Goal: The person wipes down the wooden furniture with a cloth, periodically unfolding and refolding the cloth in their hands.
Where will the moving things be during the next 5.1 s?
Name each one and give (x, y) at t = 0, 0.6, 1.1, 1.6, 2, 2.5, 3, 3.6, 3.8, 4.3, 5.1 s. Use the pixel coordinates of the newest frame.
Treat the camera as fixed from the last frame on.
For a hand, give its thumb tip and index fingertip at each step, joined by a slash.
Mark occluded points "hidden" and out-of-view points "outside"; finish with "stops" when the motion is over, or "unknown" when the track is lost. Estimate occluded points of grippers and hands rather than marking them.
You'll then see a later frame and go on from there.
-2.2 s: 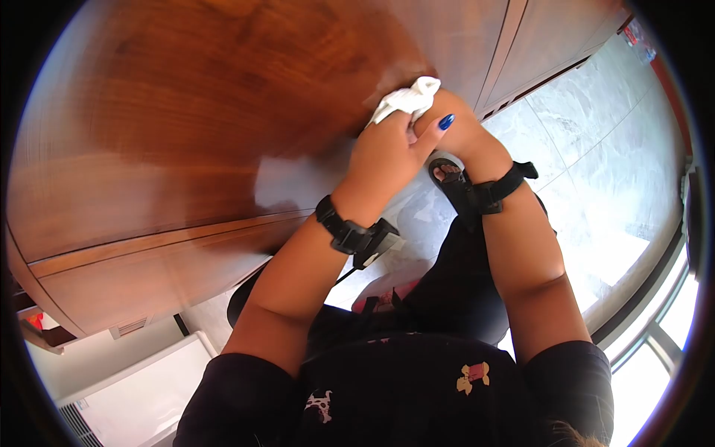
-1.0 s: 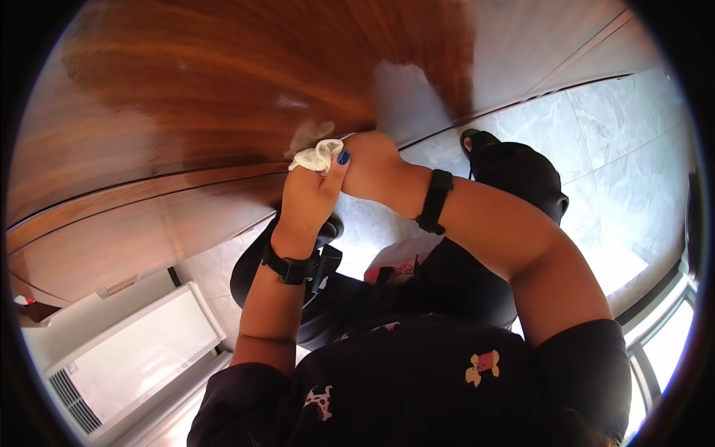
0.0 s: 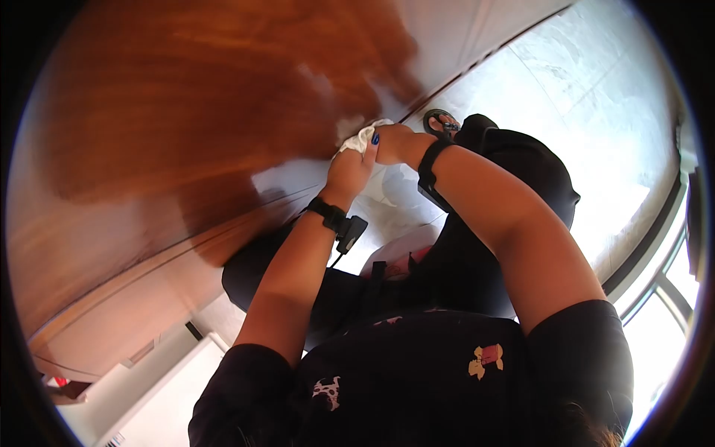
white cloth: (361, 139) (421, 62) (346, 107) (387, 95) (375, 110) (292, 199) (312, 173) (327, 113) (333, 103) (268, 97) (140, 275)
left hand: (374, 142)/(369, 147) (443, 61)/(433, 78) (383, 126)/(353, 157) (420, 97)/(404, 105) (399, 116)/(394, 112) (308, 199)/(308, 197) (333, 169)/(333, 172) (334, 148)/(326, 171) (345, 137)/(339, 156) (267, 134)/(295, 160) (136, 300)/(159, 268)
right hand: (373, 153)/(372, 151) (413, 77)/(413, 73) (356, 140)/(367, 134) (376, 110)/(380, 107) (368, 128)/(369, 124) (288, 215)/(287, 209) (314, 183)/(322, 177) (336, 129)/(345, 118) (336, 120)/(346, 106) (294, 125)/(321, 96) (161, 285)/(170, 265)

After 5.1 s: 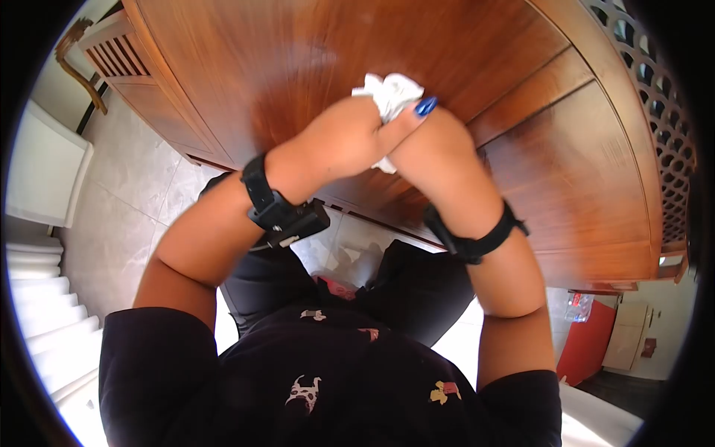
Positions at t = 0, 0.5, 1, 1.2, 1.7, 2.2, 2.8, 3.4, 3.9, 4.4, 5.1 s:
white cloth: (391, 98) (352, 155) (365, 15) outside outside (620, 107) (533, 14) (586, 74) (620, 162) (632, 196) (636, 207)
left hand: (420, 117)/(405, 126) (360, 163)/(350, 175) (400, 10)/(365, 57) outside (551, 16)/(475, 19) (654, 145)/(600, 119) unknown
right hand: (383, 123)/(381, 125) (348, 171)/(346, 170) (356, 55)/(356, 45) outside (484, 23)/(474, 17) (609, 124)/(598, 116) outside (599, 37)/(580, 44) (643, 151)/(638, 141) (651, 188)/(650, 184) (645, 197)/(647, 193)

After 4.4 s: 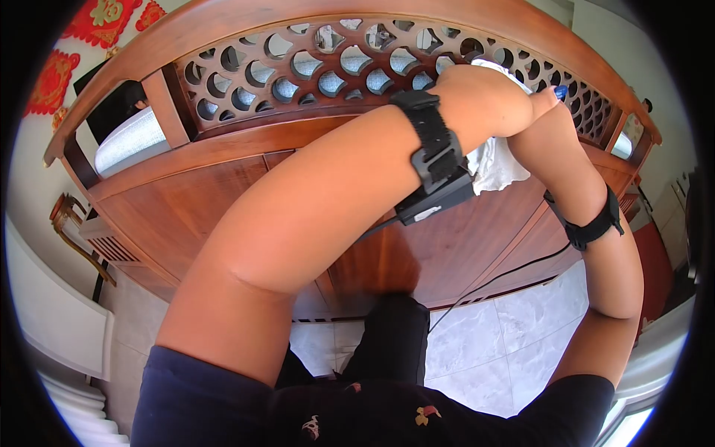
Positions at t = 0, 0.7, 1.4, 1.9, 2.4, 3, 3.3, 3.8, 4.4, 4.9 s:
white cloth: (495, 145) (509, 150) (227, 117) (149, 150) (160, 98) (206, 121) (285, 144) (329, 181) (199, 193) (136, 191)
left hand: (543, 97)/(495, 108) (544, 105)/(491, 118) (246, 132)/(216, 153) (161, 146)/(166, 177) (174, 75)/(183, 117) (234, 112)/(237, 169) (315, 142)/(308, 186) (345, 186)/(345, 197) (199, 158)/(210, 181) (126, 181)/(147, 201)
right hand: (511, 113)/(510, 111) (517, 128)/(516, 122) (253, 135)/(257, 136) (160, 177)/(162, 174) (167, 124)/(165, 126) (228, 168)/(237, 173) (292, 199)/(298, 199) (331, 215)/(333, 203) (191, 203)/(200, 205) (149, 225)/(154, 229)

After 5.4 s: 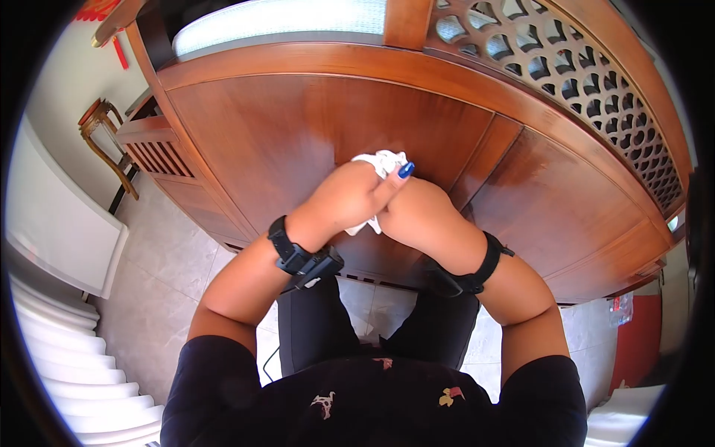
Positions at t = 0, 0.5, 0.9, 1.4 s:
white cloth: (382, 170) (426, 205) (454, 233) (473, 244)
left hand: (405, 170)/(388, 194) (442, 209)/(437, 219) (461, 256)/(480, 238) (468, 267)/(476, 244)
right hand: (383, 206)/(381, 205) (456, 238)/(452, 234) (491, 222)/(460, 251) (493, 258)/(476, 245)

